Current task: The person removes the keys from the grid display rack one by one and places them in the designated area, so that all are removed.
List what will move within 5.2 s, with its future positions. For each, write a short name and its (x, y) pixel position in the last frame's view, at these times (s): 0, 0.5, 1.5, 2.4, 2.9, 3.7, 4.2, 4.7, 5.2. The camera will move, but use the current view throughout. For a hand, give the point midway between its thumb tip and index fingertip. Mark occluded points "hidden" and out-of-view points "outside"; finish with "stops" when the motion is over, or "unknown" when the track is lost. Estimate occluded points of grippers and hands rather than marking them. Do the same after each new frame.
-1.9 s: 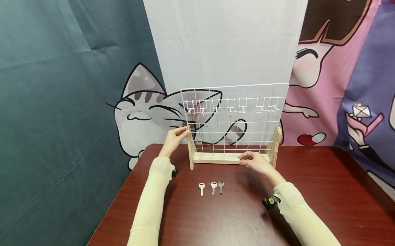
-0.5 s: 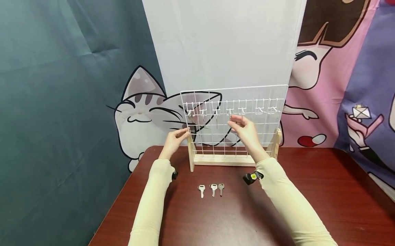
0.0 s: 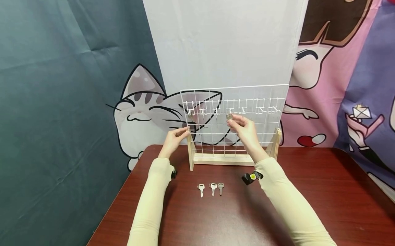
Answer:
silver key: (230, 119) (233, 119) (238, 117) (245, 129) (240, 138) (237, 153) (234, 160) (231, 174) (228, 183)
right hand: (229, 118) (234, 117) (238, 116) (244, 129) (242, 137) (238, 152) (235, 159) (231, 174) (229, 182)

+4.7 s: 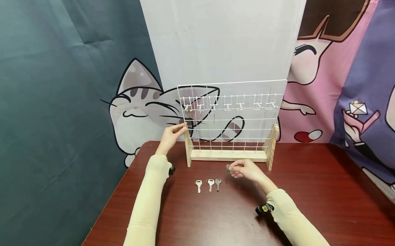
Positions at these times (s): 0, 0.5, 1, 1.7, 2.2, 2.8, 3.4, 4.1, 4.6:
silver key: (228, 170) (225, 179) (226, 181) (227, 182) (228, 183) stops
right hand: (229, 170) (227, 179) (227, 181) (228, 182) (231, 184) (231, 184) (232, 184) (231, 184) (238, 179)

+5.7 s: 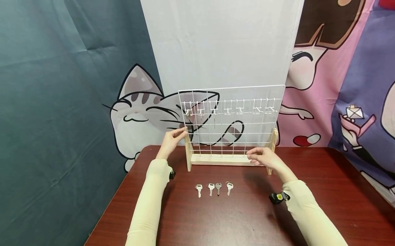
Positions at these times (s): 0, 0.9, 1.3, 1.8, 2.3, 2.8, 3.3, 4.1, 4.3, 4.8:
silver key: (215, 121) (215, 121) (215, 121) (215, 121) (214, 122) (216, 122) (218, 119) (223, 119) (227, 120) (241, 120)
right hand: (247, 156) (237, 127) (227, 124) (217, 120) (212, 120) (214, 120) (216, 116) (222, 116) (226, 117) (239, 118)

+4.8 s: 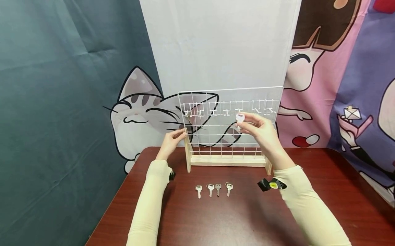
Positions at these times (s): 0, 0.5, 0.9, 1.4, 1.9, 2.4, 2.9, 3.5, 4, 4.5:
silver key: (239, 120) (251, 124) (250, 132) (248, 143) (246, 152) (243, 162) (244, 170) (243, 182) (242, 187) (242, 187)
right hand: (238, 119) (250, 121) (249, 129) (248, 139) (246, 149) (242, 159) (243, 167) (242, 180) (242, 185) (242, 186)

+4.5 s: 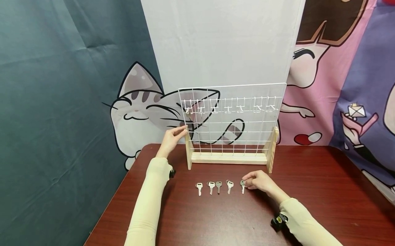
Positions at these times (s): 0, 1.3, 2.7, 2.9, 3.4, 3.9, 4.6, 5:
right hand: (243, 184) (244, 185) (242, 153) (236, 146) (221, 133) (211, 123) (200, 119) (200, 119)

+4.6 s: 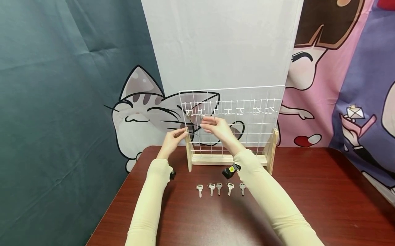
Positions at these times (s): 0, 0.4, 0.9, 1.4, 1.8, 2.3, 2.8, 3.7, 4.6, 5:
silver key: (202, 122) (202, 122) (203, 122) (203, 119) (204, 116) (208, 116) (211, 119) (234, 124) (260, 129) (263, 136)
right hand: (201, 121) (201, 121) (202, 120) (201, 117) (202, 114) (206, 112) (209, 115) (232, 118) (258, 125) (261, 133)

